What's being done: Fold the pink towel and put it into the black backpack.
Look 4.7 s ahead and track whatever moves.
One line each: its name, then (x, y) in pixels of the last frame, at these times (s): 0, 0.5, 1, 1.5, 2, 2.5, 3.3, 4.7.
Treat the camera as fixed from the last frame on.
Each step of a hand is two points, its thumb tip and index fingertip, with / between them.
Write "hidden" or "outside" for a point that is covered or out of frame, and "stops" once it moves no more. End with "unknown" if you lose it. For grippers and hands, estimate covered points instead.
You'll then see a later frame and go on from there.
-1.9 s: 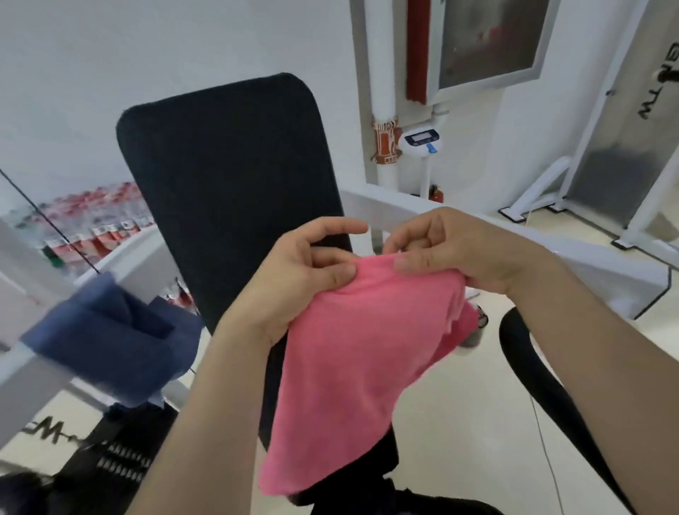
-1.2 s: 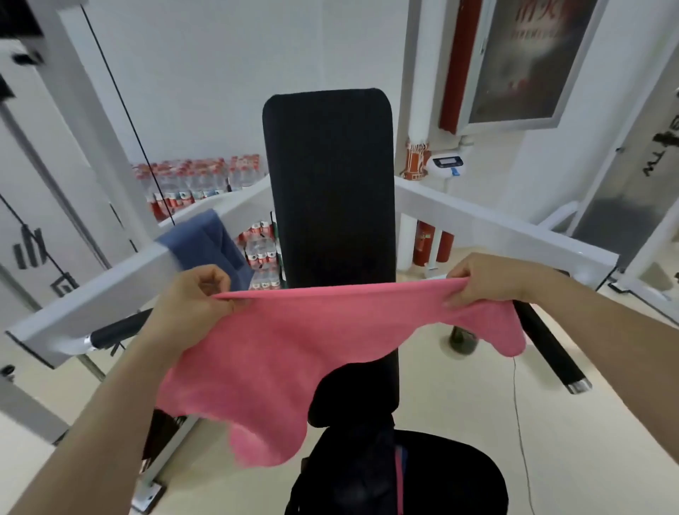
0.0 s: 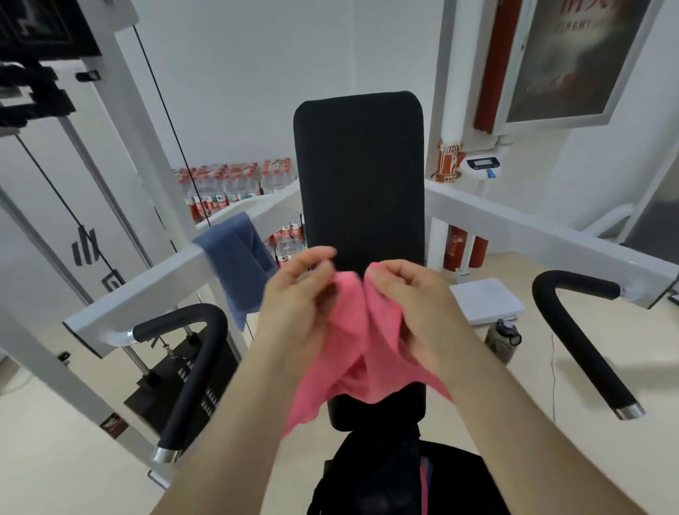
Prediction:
pink towel: (359, 345) (382, 377) (356, 397) (373, 376) (375, 404) (396, 362) (346, 355) (365, 377)
left hand: (331, 271)/(336, 258) (386, 301)/(377, 294) (374, 293)/(379, 283) (382, 297)/(369, 290) (380, 302)/(359, 301) (333, 382)/(313, 377) (267, 318)/(260, 322) (358, 317)/(352, 316)
right hand: (372, 273)/(362, 275) (373, 286)/(355, 283) (376, 283)/(356, 294) (384, 284)/(360, 289) (371, 296)/(355, 303) (458, 255)/(447, 267) (442, 278)/(428, 287) (362, 310)/(348, 301)

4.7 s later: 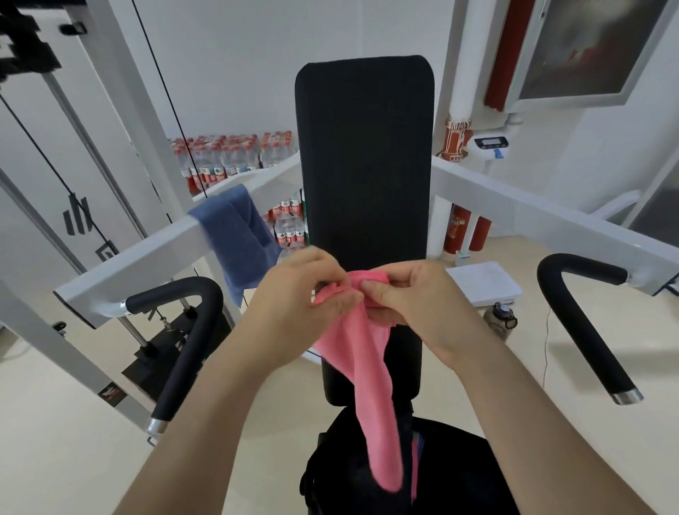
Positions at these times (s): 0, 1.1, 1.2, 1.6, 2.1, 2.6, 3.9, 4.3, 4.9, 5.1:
pink towel: (364, 356) (355, 395) (358, 399) (381, 351) (360, 365) (351, 345) (272, 277) (333, 300) (323, 343) (339, 325)
left hand: (359, 294)/(353, 292) (383, 308)/(364, 292) (387, 310)/(365, 296) (354, 324)/(335, 317) (344, 290)/(342, 276) (336, 304)/(326, 294) (303, 89)/(305, 115) (271, 191)/(277, 207) (267, 284)/(275, 277) (270, 319)/(283, 281)
right hand: (364, 286)/(349, 277) (370, 309)/(334, 301) (358, 295)/(338, 295) (389, 274)/(373, 261) (392, 265)/(374, 269) (393, 263)/(372, 267) unknown

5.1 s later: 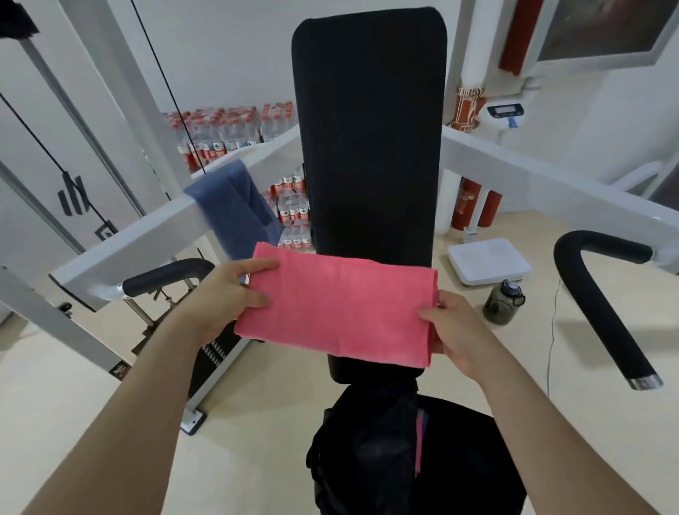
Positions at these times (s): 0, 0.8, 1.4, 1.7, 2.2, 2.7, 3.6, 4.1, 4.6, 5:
pink towel: (342, 308) (386, 320) (386, 348) (393, 324) (411, 340) (450, 412) (397, 457) (397, 428) (401, 426) (411, 448)
black backpack: (364, 451) (364, 451) (364, 451) (364, 451) (364, 451) (364, 451) (374, 424) (373, 419) (366, 433) (369, 445)
left hand: (269, 302)/(282, 262) (342, 290)/(359, 276) (374, 284)/(371, 278) (378, 315)/(377, 282) (382, 297)/(362, 267) (407, 393)/(398, 390) (378, 423)/(382, 394) (382, 415)/(388, 373) (381, 420)/(385, 380) (401, 444)/(400, 399)
right hand: (419, 312)/(406, 301) (395, 288)/(384, 282) (350, 305)/(359, 305) (401, 290)/(378, 276) (419, 302)/(409, 288) (484, 408)/(467, 385) (403, 456)/(406, 450) (394, 442)/(399, 419) (384, 450)/(380, 436) (401, 443)/(410, 423)

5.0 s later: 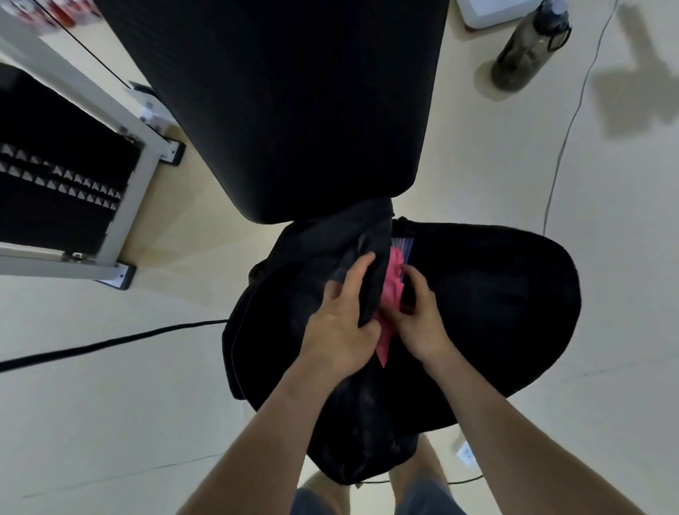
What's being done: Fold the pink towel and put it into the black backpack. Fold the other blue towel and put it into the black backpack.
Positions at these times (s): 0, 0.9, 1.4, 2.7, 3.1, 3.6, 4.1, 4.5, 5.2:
pink towel: (390, 292) hidden hidden hidden hidden (433, 362) stops
black backpack: (318, 340) (301, 320) stops

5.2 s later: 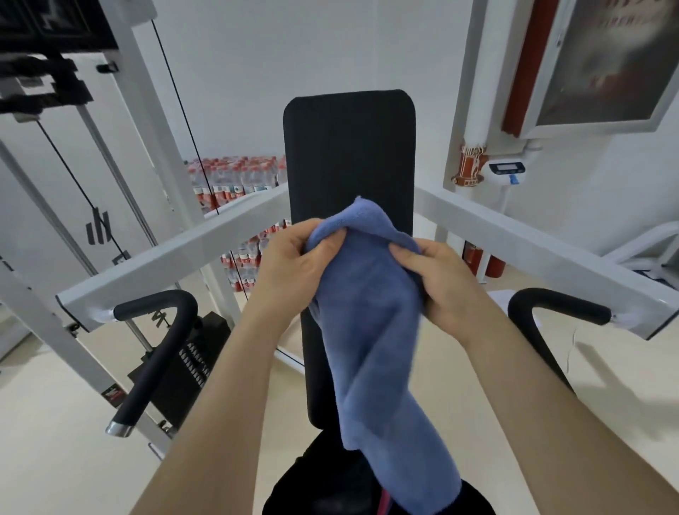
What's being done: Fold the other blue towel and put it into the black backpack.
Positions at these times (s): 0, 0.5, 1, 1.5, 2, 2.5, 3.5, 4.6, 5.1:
blue towel: (371, 345) (342, 455) (343, 466) (335, 456) (312, 374) (310, 378) (297, 349) (282, 353) (275, 392)
left hand: (338, 228)/(350, 238) (345, 233)/(349, 248) (322, 513)/(331, 479) (338, 408)/(335, 427) (323, 315)/(319, 343) (313, 293)/(309, 287) (295, 284)/(310, 285) (349, 283)/(350, 283) (336, 281)/(340, 282)
right hand: (385, 247)/(369, 254) (348, 245)/(344, 261) (376, 460)/(368, 439) (352, 422)/(350, 427) (346, 302)/(335, 292) (391, 193)/(387, 187) (341, 267)/(333, 264) (335, 285)/(330, 251) (337, 245)/(332, 259)

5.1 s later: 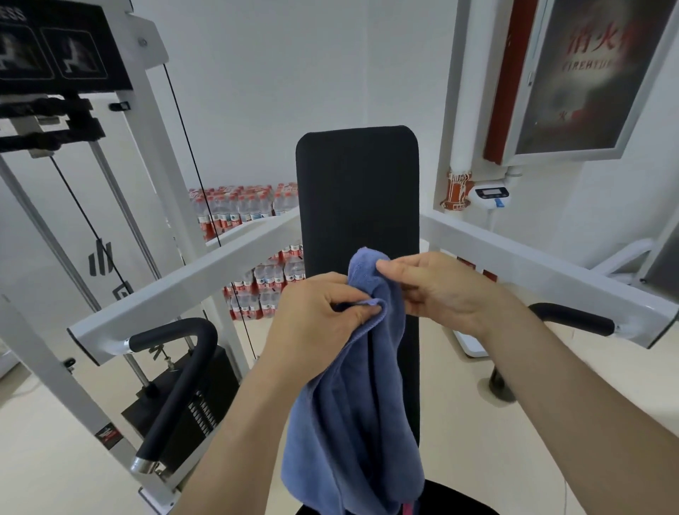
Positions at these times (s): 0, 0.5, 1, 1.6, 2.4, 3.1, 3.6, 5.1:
blue towel: (359, 404) (373, 351) (358, 395) (389, 351) (386, 360) (379, 357) (423, 342) (358, 378)
left hand: (375, 301)/(379, 302) (378, 283)/(379, 287) (381, 261)/(376, 271) (380, 342)/(360, 347) (353, 285)/(353, 275) (347, 357)/(332, 353) (284, 374)/(296, 367) (385, 291)/(350, 312)
right hand: (374, 268)/(365, 281) (370, 277)/(362, 282) (389, 261)/(367, 272) (417, 233)/(400, 235) (370, 257)/(368, 282) (396, 247)/(397, 265) (455, 221)/(448, 234) (394, 280)/(384, 292)

